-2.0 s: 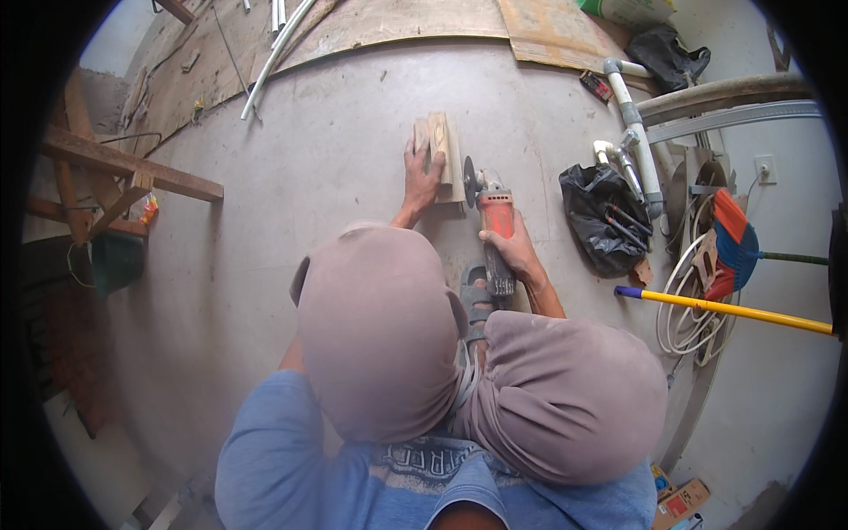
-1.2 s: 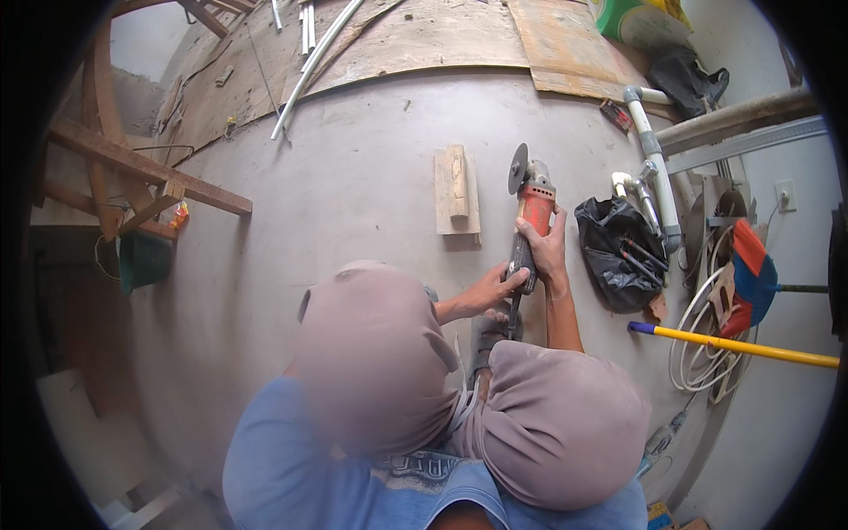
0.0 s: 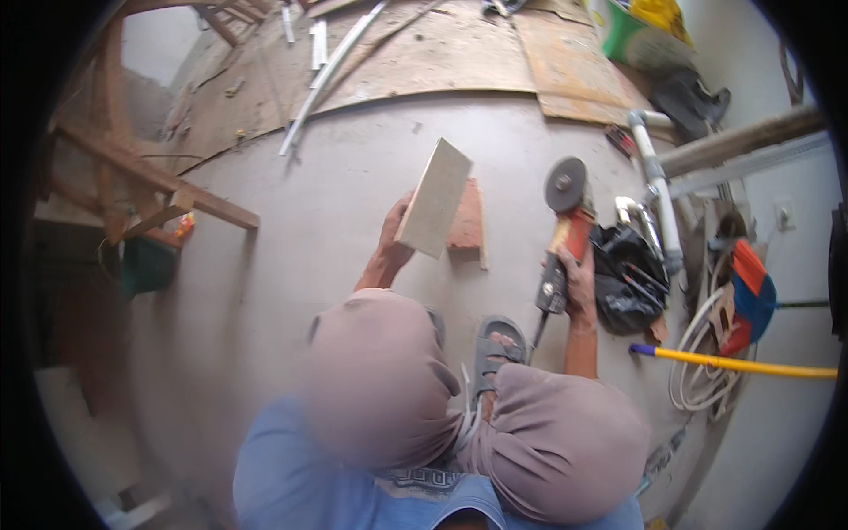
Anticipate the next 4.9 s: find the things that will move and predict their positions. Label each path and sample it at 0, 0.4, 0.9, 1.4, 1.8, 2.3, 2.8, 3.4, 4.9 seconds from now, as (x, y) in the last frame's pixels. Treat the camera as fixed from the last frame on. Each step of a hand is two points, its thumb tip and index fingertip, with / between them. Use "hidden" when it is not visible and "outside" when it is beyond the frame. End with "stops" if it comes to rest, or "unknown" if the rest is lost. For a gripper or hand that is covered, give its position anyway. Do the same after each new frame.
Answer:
red and black angle grinder: (568, 236) (560, 238) (560, 246) (560, 251) (554, 248) (571, 252) (568, 252) (569, 276) (549, 268)
wooden plastering float: (435, 199) (410, 189) (413, 179) (424, 176) (449, 209) stops
left hand: (416, 203)/(428, 188) (387, 204)/(403, 194) (404, 189)/(411, 184) (410, 185)/(425, 167) (465, 220)/(447, 187) (536, 388)/(527, 349) (398, 122)/(426, 151) (435, 201)/(438, 217) (545, 331)/(539, 341)
right hand: (561, 246)/(569, 234) (556, 250)/(562, 239) (558, 256)/(561, 244) (557, 261)/(560, 250) (556, 260)/(557, 250) (566, 260)/(565, 248) (574, 269)/(568, 257) (570, 292)/(559, 277) (557, 284)/(529, 278)

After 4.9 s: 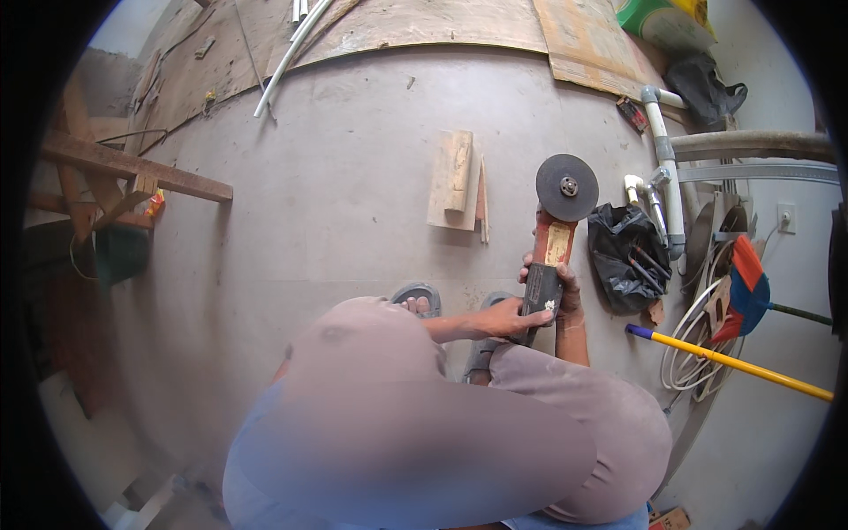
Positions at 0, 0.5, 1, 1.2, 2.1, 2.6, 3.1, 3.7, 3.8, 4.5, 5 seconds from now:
red and black angle grinder: (554, 246) (561, 241) (550, 249) (546, 249) (541, 252) (541, 252) (543, 254) (545, 254) (545, 255) (548, 261) (538, 263)
wooden plastering float: (456, 180) (456, 180) (457, 162) (445, 116) (449, 116) (458, 150) (459, 178) (454, 179) (454, 179) (410, 160) (347, 146)
left hand: (548, 315)/(539, 321) (511, 275)/(501, 263) (441, 191)/(442, 191) (432, 146)/(435, 149) (427, 133)/(432, 136) (438, 186)/(440, 187) (463, 219)/(456, 182) (467, 271)/(471, 245) (456, 295)/(457, 278) (384, 167)/(428, 151) (342, 159)/(375, 135)
right hand: (563, 265)/(532, 256) (550, 259)/(545, 250) (540, 267)/(537, 259) (537, 266)/(532, 260) (530, 269)/(529, 259) (533, 269)/(529, 260) (532, 269)/(530, 260) (535, 269)/(532, 260) (536, 270)/(533, 261) (539, 276)/(535, 260) (533, 280)/(530, 261)

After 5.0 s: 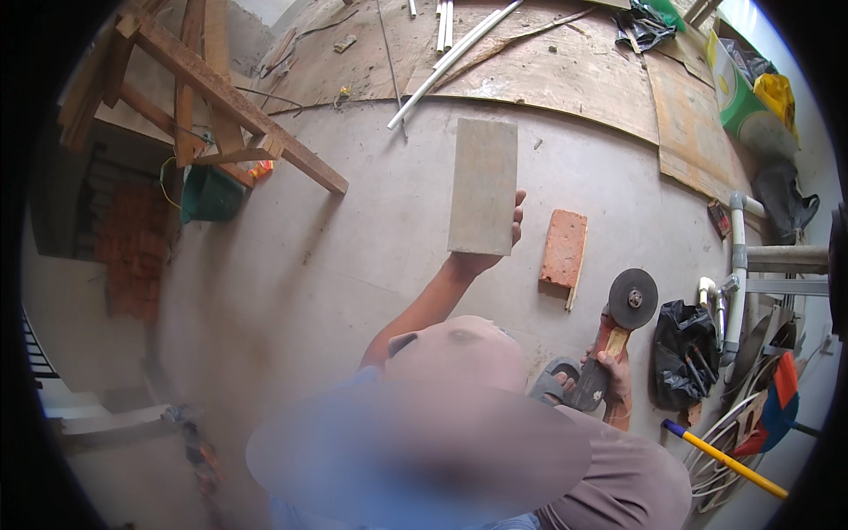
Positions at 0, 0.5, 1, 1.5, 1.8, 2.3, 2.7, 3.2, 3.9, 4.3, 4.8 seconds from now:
wooden plastering float: (484, 187) (488, 185) (490, 183) (496, 180) (497, 179) (494, 181) (513, 188) (551, 224) (558, 243) stops
left hand: (474, 196)/(508, 185) (482, 196)/(511, 184) (495, 199)/(504, 204) (486, 181)/(504, 180) (489, 178)/(506, 179) (489, 182)/(504, 181) (506, 187)/(520, 192) (564, 232)/(535, 229) (562, 259)/(545, 230) (552, 263)/(542, 253) (598, 382)/(589, 388)
right hand: (601, 354)/(602, 337) (601, 356)/(602, 340) (600, 355)/(600, 342) (598, 355)/(599, 341) (599, 355)/(599, 343) (598, 355)/(598, 343) (601, 357)/(601, 345) (613, 357)/(614, 343) (608, 352)/(611, 337) (606, 353)/(608, 339) (608, 332)/(612, 319)

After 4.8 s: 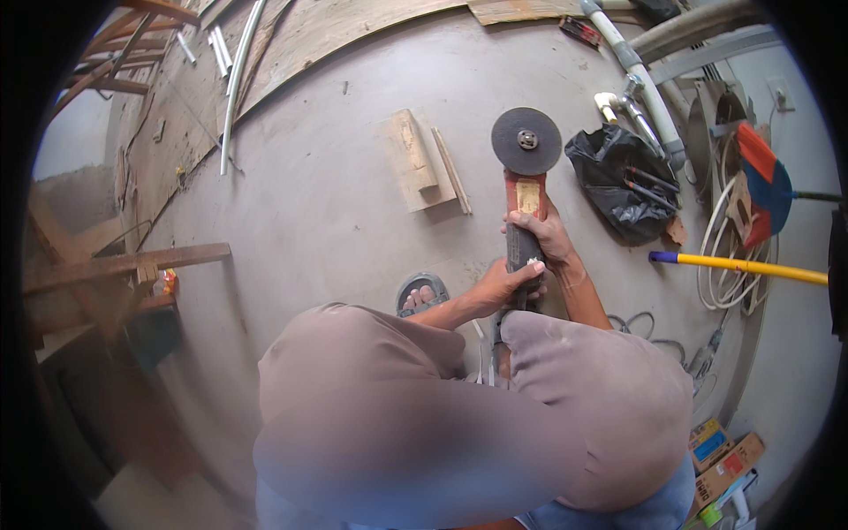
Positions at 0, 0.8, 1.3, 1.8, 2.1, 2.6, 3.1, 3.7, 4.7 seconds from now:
red and black angle grinder: (526, 201) (527, 202) (519, 203) (545, 202) (527, 205) (530, 193) (549, 199) stops
wooden plastering float: (417, 162) (417, 162) (417, 162) (417, 162) (417, 162) (417, 162) (415, 166) (370, 178) (455, 273)
left hand: (540, 265)/(540, 273) (546, 272)/(553, 277) (515, 265)/(521, 266) (433, 202)/(441, 204) (529, 261)/(541, 277) (551, 260)/(546, 253) (421, 198)/(426, 204) (314, 182)/(320, 178) (342, 178)/(353, 190)
right hand: (514, 213)/(515, 195) (561, 182)/(510, 194) (528, 213)/(509, 207) (553, 211)/(529, 205) (538, 217)/(510, 208) (518, 216)/(524, 188) (542, 218)/(546, 198) (534, 226)/(551, 200) (465, 276)/(458, 265)

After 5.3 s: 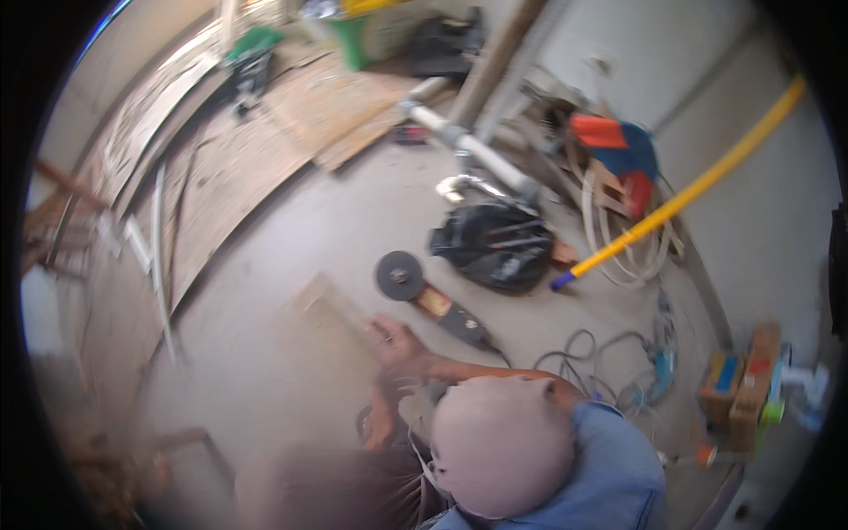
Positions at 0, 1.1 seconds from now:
left hand: (364, 375)/(386, 362) (314, 323)/(334, 316)

